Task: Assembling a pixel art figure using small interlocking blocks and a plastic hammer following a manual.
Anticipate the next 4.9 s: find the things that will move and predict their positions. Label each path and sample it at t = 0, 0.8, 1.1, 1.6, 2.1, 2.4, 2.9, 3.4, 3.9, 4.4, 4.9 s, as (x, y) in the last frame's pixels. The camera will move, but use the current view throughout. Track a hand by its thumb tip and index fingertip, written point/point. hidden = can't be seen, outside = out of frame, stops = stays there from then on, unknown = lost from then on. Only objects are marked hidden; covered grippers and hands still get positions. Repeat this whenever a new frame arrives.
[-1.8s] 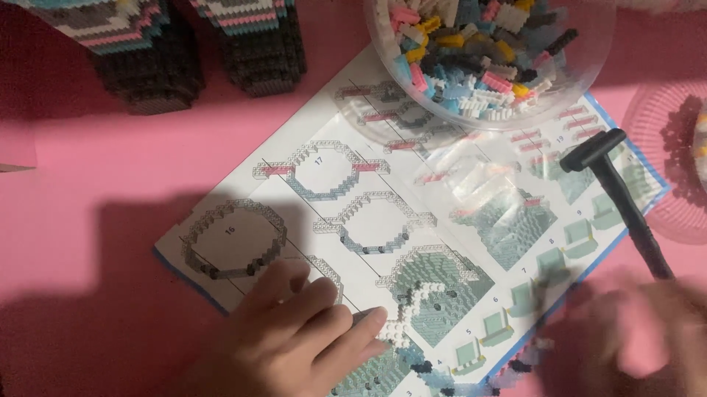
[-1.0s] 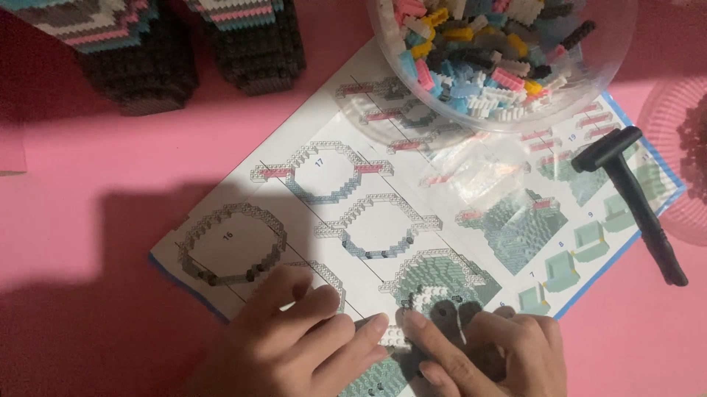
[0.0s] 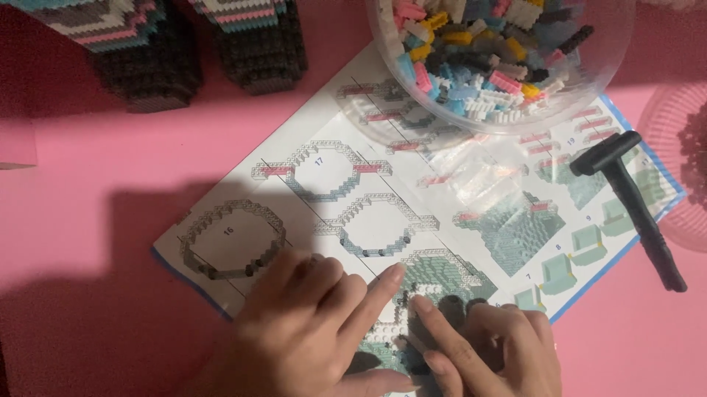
white interlocking block assembly: (402, 316) (403, 312) (406, 308) (410, 308) (410, 308) (410, 308) (410, 308) (410, 308) (410, 308) (410, 308) (425, 291)
left hand: (423, 385)/(398, 263) (409, 372)/(406, 266) (418, 348)/(411, 267) (425, 347)/(409, 275) (426, 356)/(414, 270) (426, 353)/(411, 269) (428, 352)/(410, 269) (427, 351)/(410, 269) (428, 351)/(410, 269) (423, 336)/(409, 271) (389, 300)/(419, 293)
right hand: (439, 351)/(428, 298) (426, 354)/(434, 288) (507, 354)/(500, 304) outside (492, 39)/(478, 26) (479, 30)/(474, 23) outside (522, 63)/(501, 36) (530, 42)/(522, 16) (562, 32)/(535, 52) (489, 292)/(489, 276)

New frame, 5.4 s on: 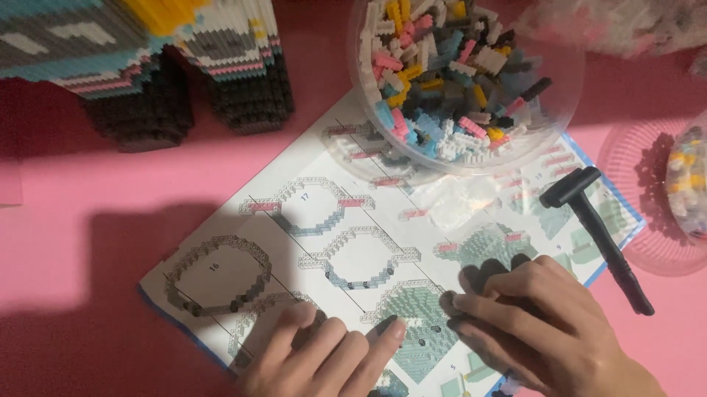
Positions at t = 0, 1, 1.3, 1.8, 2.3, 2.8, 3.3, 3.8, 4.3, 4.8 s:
black plastic hammer: (599, 233) (599, 233) (599, 233) (599, 233) (599, 233) (599, 233) (596, 237) (471, 342) (548, 348) (596, 242)
white interlocking block assembly: (410, 323) (407, 322) (407, 321) (406, 323) (405, 324) (403, 326) (402, 327) (398, 331) (395, 336) (398, 337)
small white block: (448, 313) (421, 314) (419, 313) (418, 314) (417, 316) stops
left hand: (382, 343)/(401, 325) outside/(400, 323) outside/(399, 322) outside/(399, 321) (399, 396)/(419, 318) (403, 395)/(413, 320) outside/(394, 333) (402, 394)/(392, 334) (405, 394)/(395, 333) outside/(380, 297)
right hand: (459, 328)/(458, 298) (439, 328)/(424, 303) (438, 325)/(426, 305) (438, 325)/(427, 302) (425, 326)/(430, 309) (424, 334)/(433, 313) (621, 273)/(626, 268) (527, 323)/(524, 351) (561, 375)/(557, 395) (626, 280)/(630, 272)

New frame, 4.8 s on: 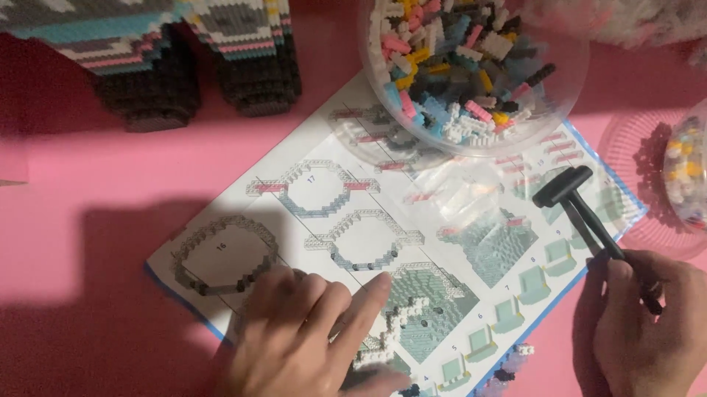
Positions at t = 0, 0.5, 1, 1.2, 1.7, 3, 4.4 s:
white interlocking block assembly: (393, 322) (393, 322) (393, 322) (393, 322) (393, 322) (404, 291) (410, 285)
small white block: hidden hidden hidden hidden hidden (456, 290) (419, 285)
left hand: (408, 372)/(386, 277) (378, 346)/(396, 275) (380, 339)/(402, 276) (384, 337)/(399, 278) (385, 336)/(399, 276) (394, 337)/(405, 301) (399, 342)/(394, 293)
right hand: (622, 266)/(626, 258) (606, 256)/(631, 243) (577, 127)/(594, 112) (486, 61)/(487, 45) (572, 38)/(572, 41) (459, 312)/(468, 292) (428, 291)/(425, 274)

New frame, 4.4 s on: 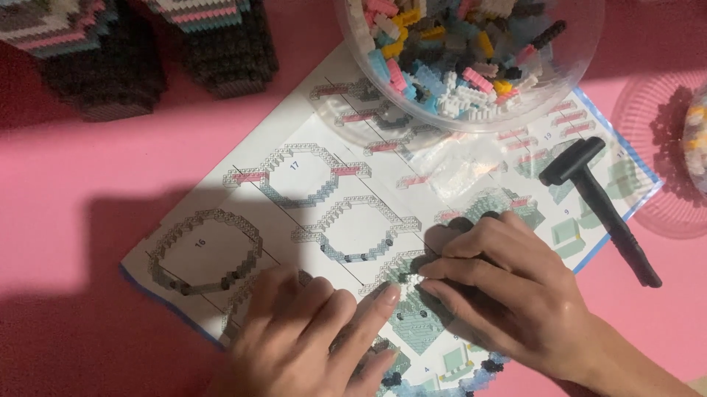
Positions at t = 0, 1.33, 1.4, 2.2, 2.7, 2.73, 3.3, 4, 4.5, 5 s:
black plastic hammer: (602, 206) (602, 206) (602, 206) (602, 206) (602, 206) (602, 206) (602, 206) (602, 206) (616, 238) (492, 346)
left hand: (397, 340)/(390, 288) (388, 332)/(410, 285) (387, 333)/(409, 288) (395, 334)/(412, 286) (403, 349)/(387, 285) (403, 348)/(388, 284) (399, 343)/(388, 282) (403, 349)/(393, 281) (407, 356)/(392, 301) (405, 359)/(388, 306)
right hand: (426, 286)/(423, 267) (439, 294)/(429, 271) (438, 295)/(429, 273) (437, 292)/(427, 271) (425, 310)/(423, 278) (427, 310)/(422, 276) (419, 293)/(418, 284) (609, 254)/(652, 212) (661, 297)/(670, 297) (532, 326)/(526, 351)

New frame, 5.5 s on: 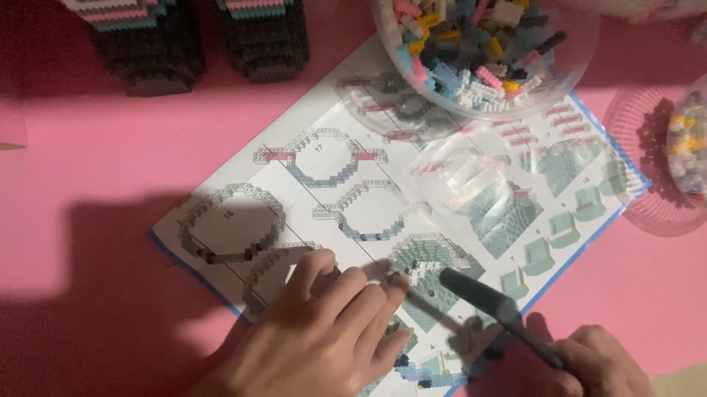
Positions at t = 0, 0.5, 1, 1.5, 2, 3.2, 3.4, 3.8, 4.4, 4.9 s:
black plastic hammer: (516, 329) (565, 306) (594, 211) stops
small white block: hidden hidden hidden hidden hidden (472, 270) (448, 271) (452, 263) (437, 263) (436, 263)
left hand: (417, 326)/(401, 280) (418, 323)/(405, 278) (405, 323)/(408, 266) (408, 316)/(412, 266) (400, 324)/(402, 270) (408, 323)/(402, 268) (409, 328)/(397, 264) (397, 312)/(402, 270) (410, 309)/(410, 263) (406, 305)/(409, 262)
right hand: (536, 316)/(542, 353) (597, 330)/(571, 341) (615, 247)/(631, 259) (612, 153)/(625, 153) (496, 106)/(482, 91) (479, 288)/(473, 272) (464, 284)/(446, 259) (459, 286)/(450, 248) (450, 274)/(449, 256) (449, 273)/(448, 255)

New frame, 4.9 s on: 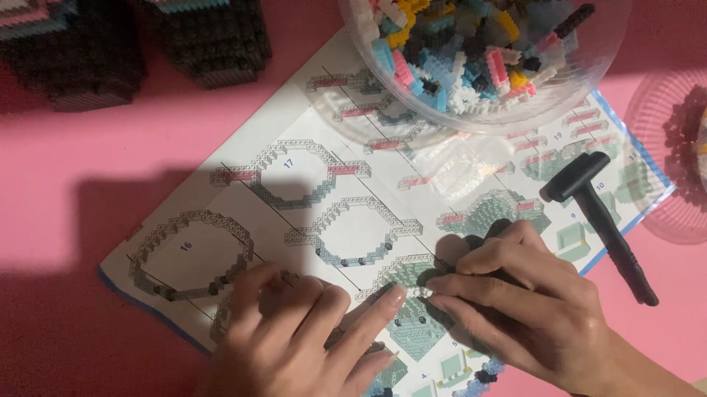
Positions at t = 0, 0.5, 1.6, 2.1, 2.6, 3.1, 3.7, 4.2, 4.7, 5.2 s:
black plastic hammer: (602, 223) (602, 223) (508, 330) (566, 258) (563, 215) stops
white interlocking block assembly: (410, 292) (414, 293) (413, 301) (420, 301) (421, 303) (410, 309) (407, 301) (413, 298) stops
small white block: (425, 292) (424, 291) hidden (447, 298) hidden hidden hidden hidden hidden hidden
small white block: hidden hidden hidden hidden hidden hidden hidden (458, 288) (440, 294) (439, 295)
left hand: (391, 342)/(395, 290) (388, 334)/(398, 294) (396, 349)/(392, 294) (389, 346)/(392, 299) (390, 346)/(394, 299) (385, 351)/(384, 305) (387, 358)/(384, 296) (382, 355)/(389, 294) (381, 340)/(391, 295) (377, 336)/(389, 297)
right hand: (441, 302)/(439, 281) (434, 301)/(440, 283) (548, 331)/(546, 365) (655, 304)/(616, 302) outside outside (467, 347)/(473, 315) (473, 322)/(466, 278) (449, 296)/(444, 286) (449, 289)/(448, 287)

